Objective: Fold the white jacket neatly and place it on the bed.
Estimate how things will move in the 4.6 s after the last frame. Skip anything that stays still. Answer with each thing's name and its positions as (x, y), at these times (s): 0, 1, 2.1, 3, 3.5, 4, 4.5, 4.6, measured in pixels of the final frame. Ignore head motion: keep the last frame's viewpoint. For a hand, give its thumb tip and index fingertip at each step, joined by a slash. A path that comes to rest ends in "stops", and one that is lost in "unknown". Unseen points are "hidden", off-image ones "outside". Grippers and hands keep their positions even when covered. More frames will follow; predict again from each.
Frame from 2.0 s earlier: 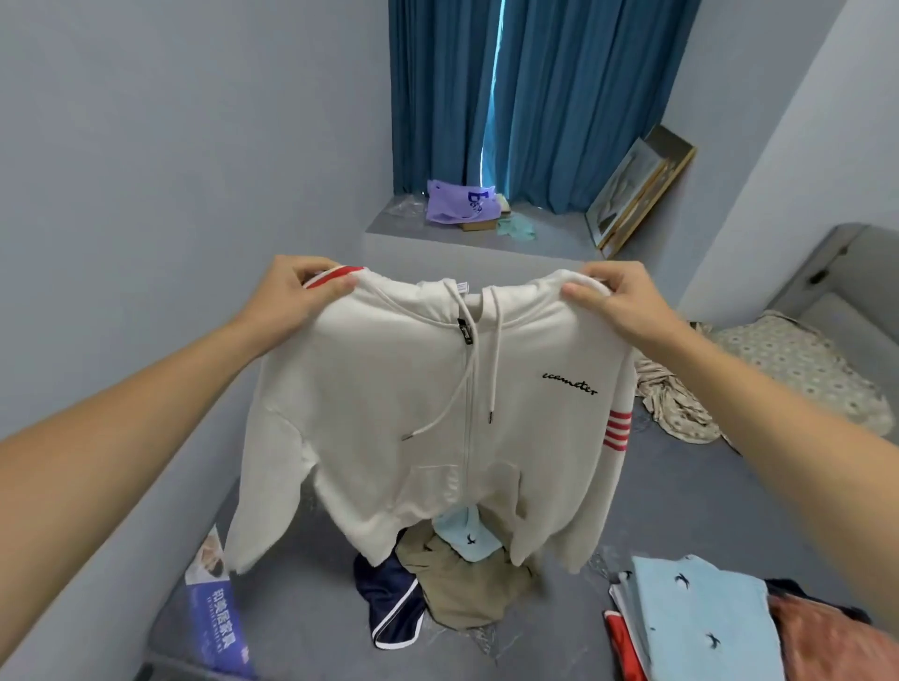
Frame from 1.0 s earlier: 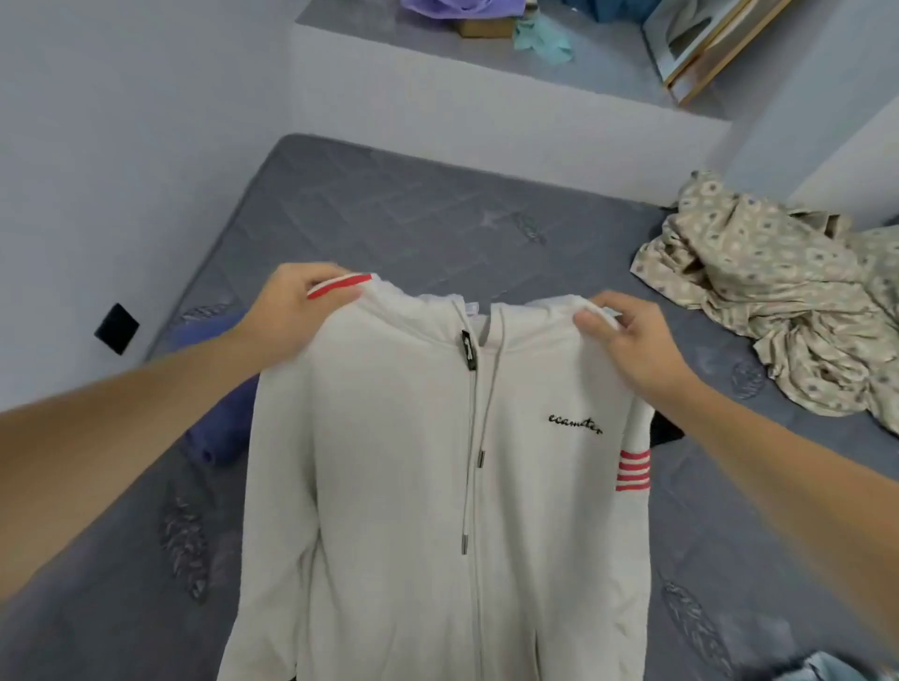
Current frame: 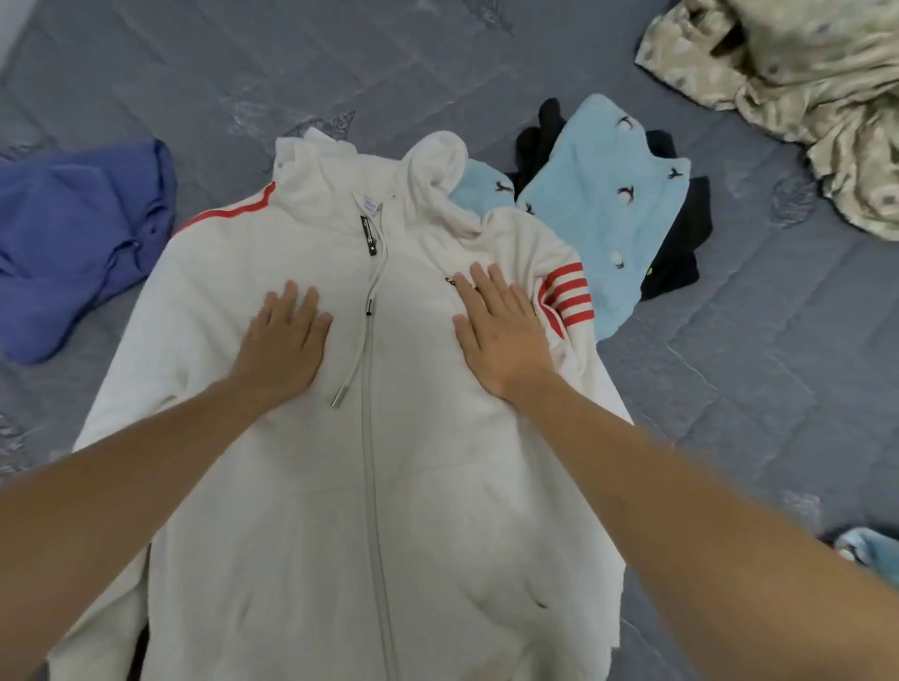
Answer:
white hooded jacket with red stripes: (368, 442) (398, 473) (533, 499) (528, 331) (457, 379) (495, 481) (389, 418) (383, 430)
left hand: (312, 325)/(317, 310) (621, 641)/(603, 565) (833, 467)/(807, 407) (653, 292)/(638, 287) (639, 304)/(635, 264) (495, 366)/(472, 313) (170, 405)/(121, 357) (142, 441)/(80, 394)
right hand: (462, 314)/(465, 274) (621, 501)/(635, 456) (810, 387)/(796, 394) (806, 349)/(800, 322) (769, 344)/(773, 304) (564, 366)/(563, 305) (220, 377)/(211, 316) (145, 370)/(129, 309)

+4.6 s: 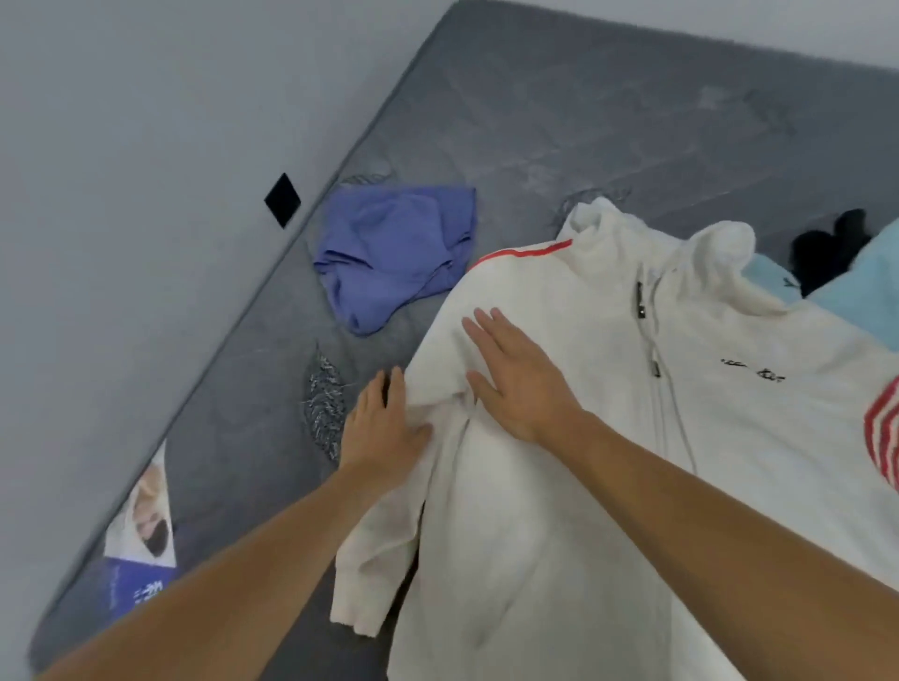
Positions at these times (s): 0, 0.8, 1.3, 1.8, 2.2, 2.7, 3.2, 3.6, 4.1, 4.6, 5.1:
white hooded jacket with red stripes: (660, 484) (630, 474) (593, 417) (531, 452) (499, 401) (542, 431) (609, 441) (621, 418) (624, 407) (614, 419) (622, 410)
left hand: (428, 420)/(393, 369) (359, 424)/(355, 409) (291, 314)/(298, 338) (280, 344)/(286, 338) (248, 299)/(242, 307) (331, 298)/(343, 262) (551, 296)/(554, 259) (633, 234)/(607, 230) (606, 190)/(601, 184) (599, 224)/(570, 228) (601, 237)/(604, 230)
right hand: (472, 368)/(472, 317) (443, 414)/(424, 382) (415, 363)/(415, 355) (382, 304)/(375, 312) (366, 247)/(380, 255) (429, 280)/(435, 247) (626, 296)/(626, 264) (713, 247)/(736, 247) (760, 221)/(765, 219) (714, 250)/(733, 266) (752, 288)/(727, 275)

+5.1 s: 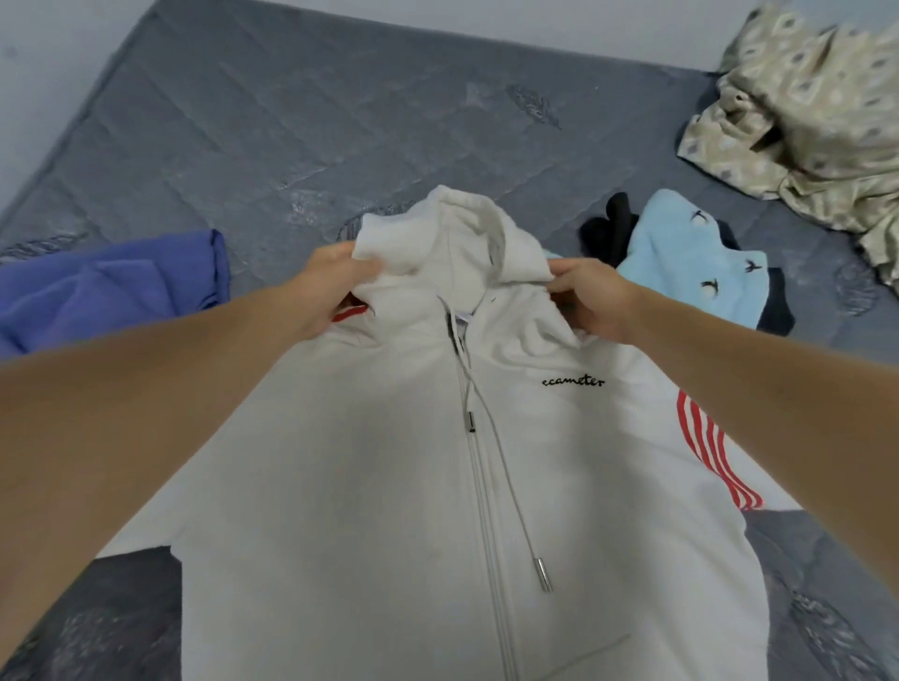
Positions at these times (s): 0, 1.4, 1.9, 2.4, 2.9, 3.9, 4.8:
white hooded jacket with red stripes: (457, 470) (462, 472) (468, 511) (480, 576) (472, 559) (588, 567) (638, 481)
left hand: (381, 270)/(385, 260) (426, 207)/(411, 204) (401, 246)/(387, 245) (390, 411)/(385, 375) (467, 404)/(450, 337) (751, 473)/(732, 399) outside
right hand: (548, 298)/(522, 288) (551, 207)/(561, 210) (573, 270)/(578, 261) (564, 395)/(569, 369) (519, 370)/(525, 321) (890, 451)/(896, 413) outside

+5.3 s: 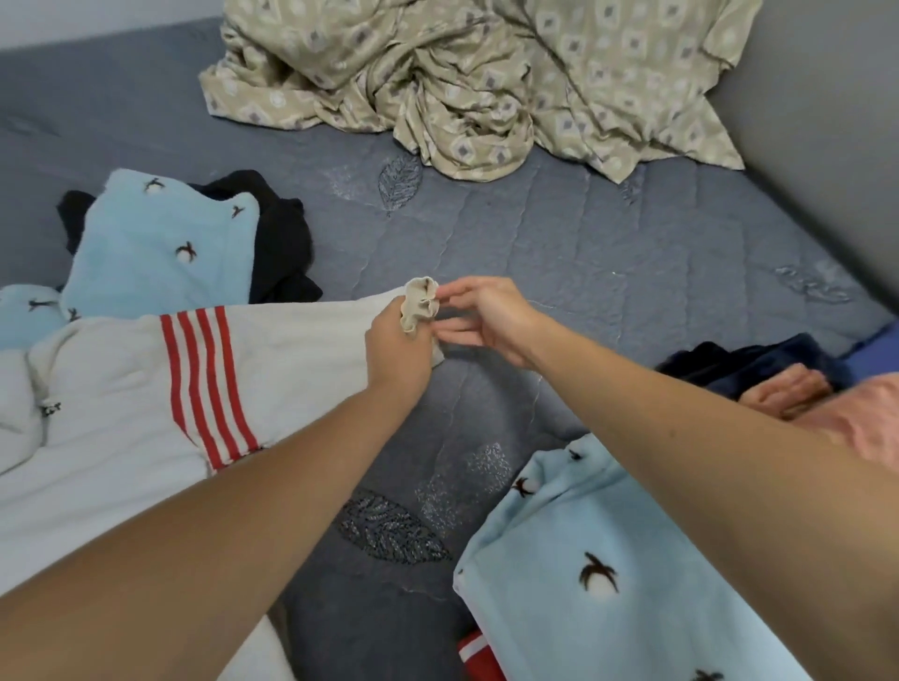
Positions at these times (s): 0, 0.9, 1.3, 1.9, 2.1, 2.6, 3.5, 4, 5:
white hooded jacket with red stripes: (84, 498) outside outside outside outside outside outside outside outside
left hand: (423, 320)/(430, 320) outside outside outside outside outside outside outside outside
right hand: (456, 309)/(436, 302) (18, 405)/(38, 393) outside outside outside outside outside outside outside

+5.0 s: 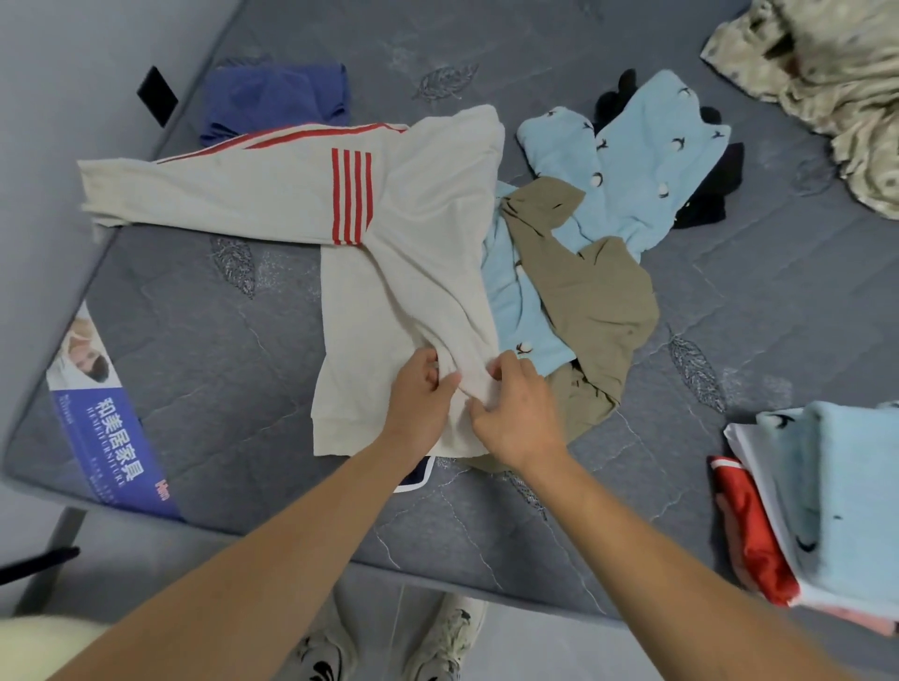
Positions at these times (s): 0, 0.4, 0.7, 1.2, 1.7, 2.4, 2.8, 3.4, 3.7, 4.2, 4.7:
white hooded jacket with red stripes: (407, 281) (400, 275) (400, 277) (391, 282) (395, 281) (399, 284) (397, 280) (385, 256) (392, 259) (383, 259) (376, 221)
left hand: (452, 377)/(450, 371) (360, 378)/(370, 371) (400, 387)/(398, 392) (342, 375)/(361, 401) (363, 386)/(369, 385) (354, 415)/(349, 428) (370, 280)/(362, 307) (320, 264)/(321, 276) (381, 264)/(385, 228) (319, 265)/(327, 226) (172, 213)/(159, 175)
right hand: (468, 401)/(490, 379) (449, 401)/(457, 377) (459, 389)/(473, 382) (444, 390)/(444, 390) (439, 466)/(455, 463) (464, 464)/(473, 454) (442, 305)/(463, 323) (420, 249)/(432, 215) (412, 255)/(424, 221) (405, 249)/(420, 212) (213, 194)/(219, 156)

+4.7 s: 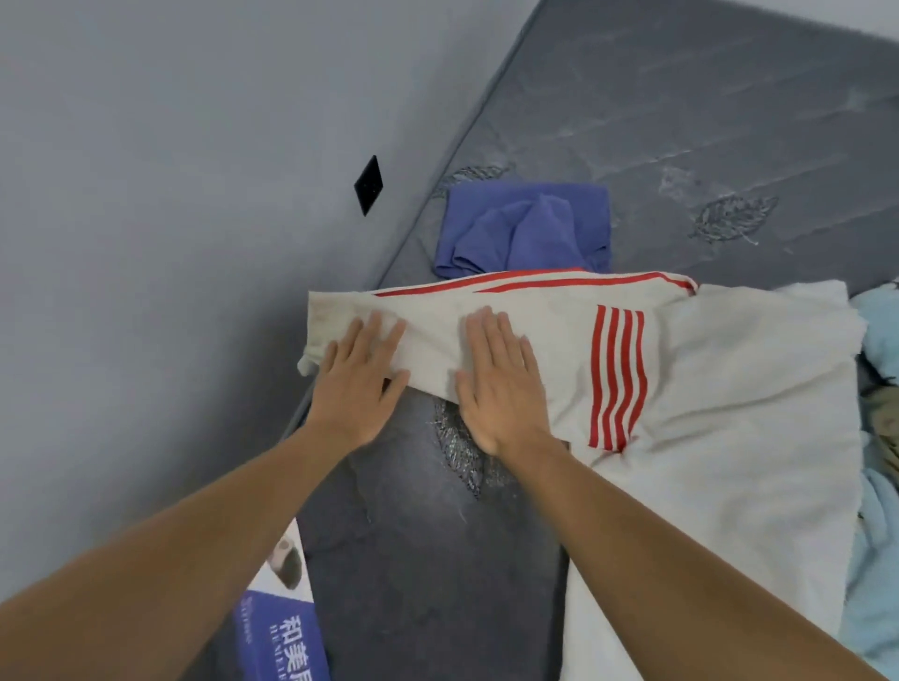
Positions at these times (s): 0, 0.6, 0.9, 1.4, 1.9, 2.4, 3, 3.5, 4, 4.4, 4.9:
white hooded jacket with red stripes: (702, 463) (666, 445) (660, 440) (685, 444) (711, 453) (701, 458) (734, 467) (720, 512) (708, 533) (726, 553) (727, 587)
left hand: (403, 370)/(395, 320) (356, 314)/(350, 334) (343, 306)/(357, 332) (417, 324)/(403, 295) (584, 403)/(561, 308) (493, 369)/(470, 324) (601, 374)/(624, 341) (759, 445)/(761, 380) (701, 477)/(698, 419) outside/(627, 610) outside
right hand: (465, 365)/(477, 315) (436, 339)/(451, 298) (438, 341)/(453, 298) (447, 331)/(456, 312) (578, 333)/(581, 319) (555, 371)/(569, 327) (600, 307)/(562, 325) (838, 398)/(845, 370) (754, 438)/(759, 385) outside/(735, 664) outside

